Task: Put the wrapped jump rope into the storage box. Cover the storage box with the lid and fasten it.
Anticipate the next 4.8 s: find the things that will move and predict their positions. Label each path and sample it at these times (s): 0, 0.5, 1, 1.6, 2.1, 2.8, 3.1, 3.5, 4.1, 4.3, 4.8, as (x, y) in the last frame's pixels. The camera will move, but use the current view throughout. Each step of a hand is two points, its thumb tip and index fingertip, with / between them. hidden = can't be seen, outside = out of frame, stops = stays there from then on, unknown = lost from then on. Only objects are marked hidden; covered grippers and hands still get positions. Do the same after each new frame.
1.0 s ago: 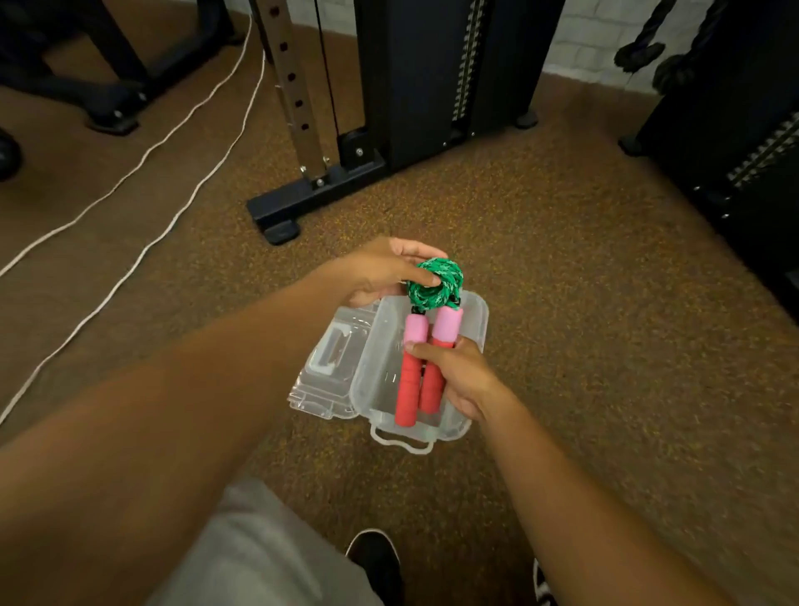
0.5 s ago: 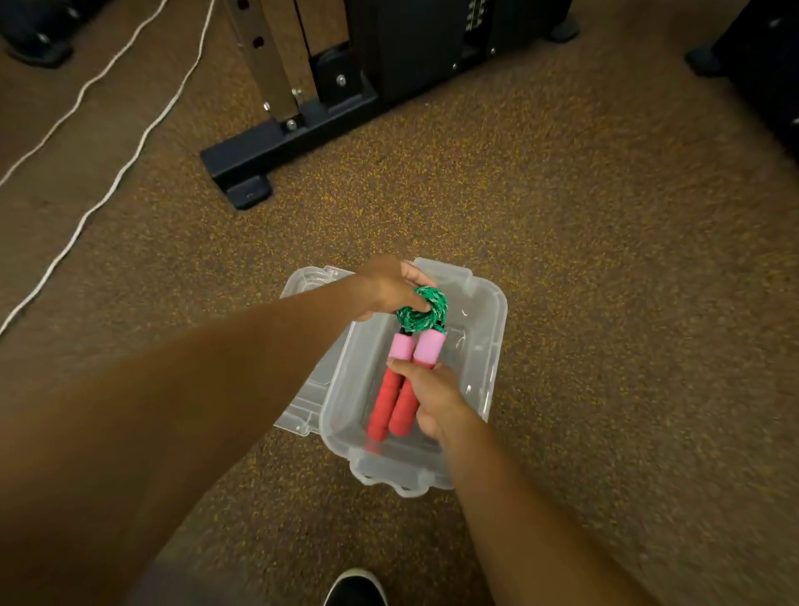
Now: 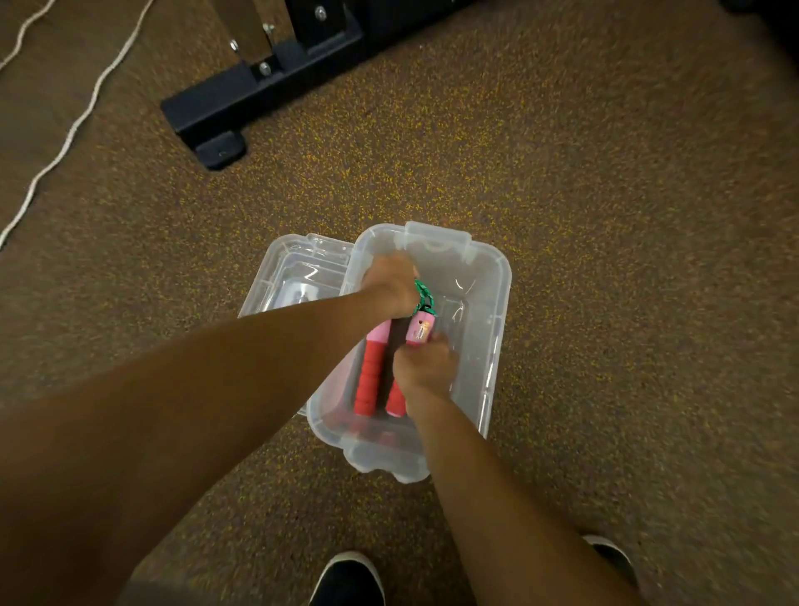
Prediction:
clear plastic lid with white handle: (297, 295) (297, 295) (297, 295) (303, 322) (300, 318) (373, 331) (415, 341) (424, 344) (439, 356) stops
left hand: (407, 294)/(410, 276) (388, 285)/(402, 270) (362, 317)/(370, 311) (256, 360)/(243, 336) (237, 347)/(230, 346) (409, 465)/(397, 400) (334, 349)/(315, 301) (351, 327)/(356, 316) (400, 291)/(383, 252) (437, 245)/(425, 208) (453, 222)/(444, 250)
right hand: (412, 349)/(421, 342) (395, 356)/(392, 343) (413, 344)/(411, 329) (357, 363)/(352, 350) (354, 362)/(342, 349) (406, 328)/(439, 301) (476, 338)/(490, 312) (504, 360)/(515, 338) (517, 316)/(552, 295) (509, 257)/(539, 232) (506, 222)/(503, 259)

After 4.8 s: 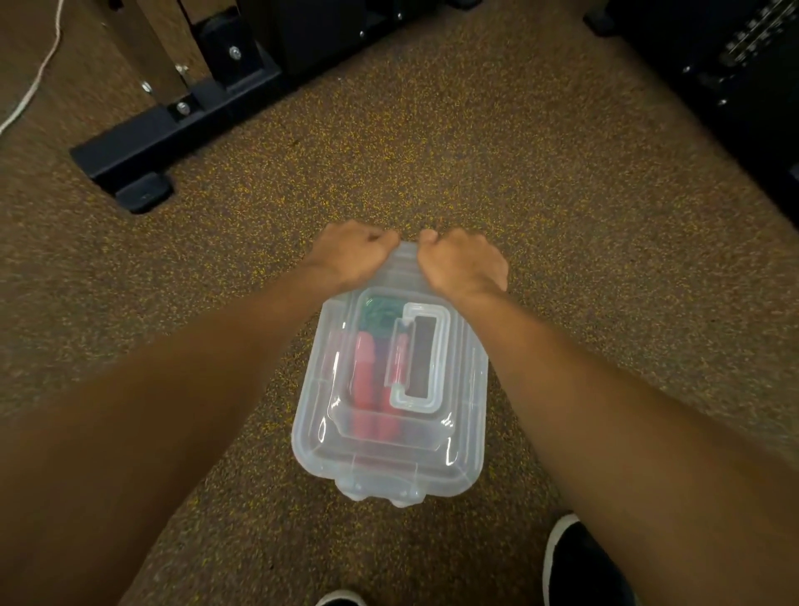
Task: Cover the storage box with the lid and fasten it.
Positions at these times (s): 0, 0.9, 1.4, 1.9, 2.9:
left hand: (389, 231)/(386, 260) (382, 229)/(396, 236) (379, 297)/(390, 272) (336, 521)/(353, 438) (348, 490)/(337, 445)
right hand: (438, 224)/(443, 261) (467, 241)/(443, 239) (441, 307)/(424, 298) (431, 523)/(416, 449) (413, 510)/(415, 456)

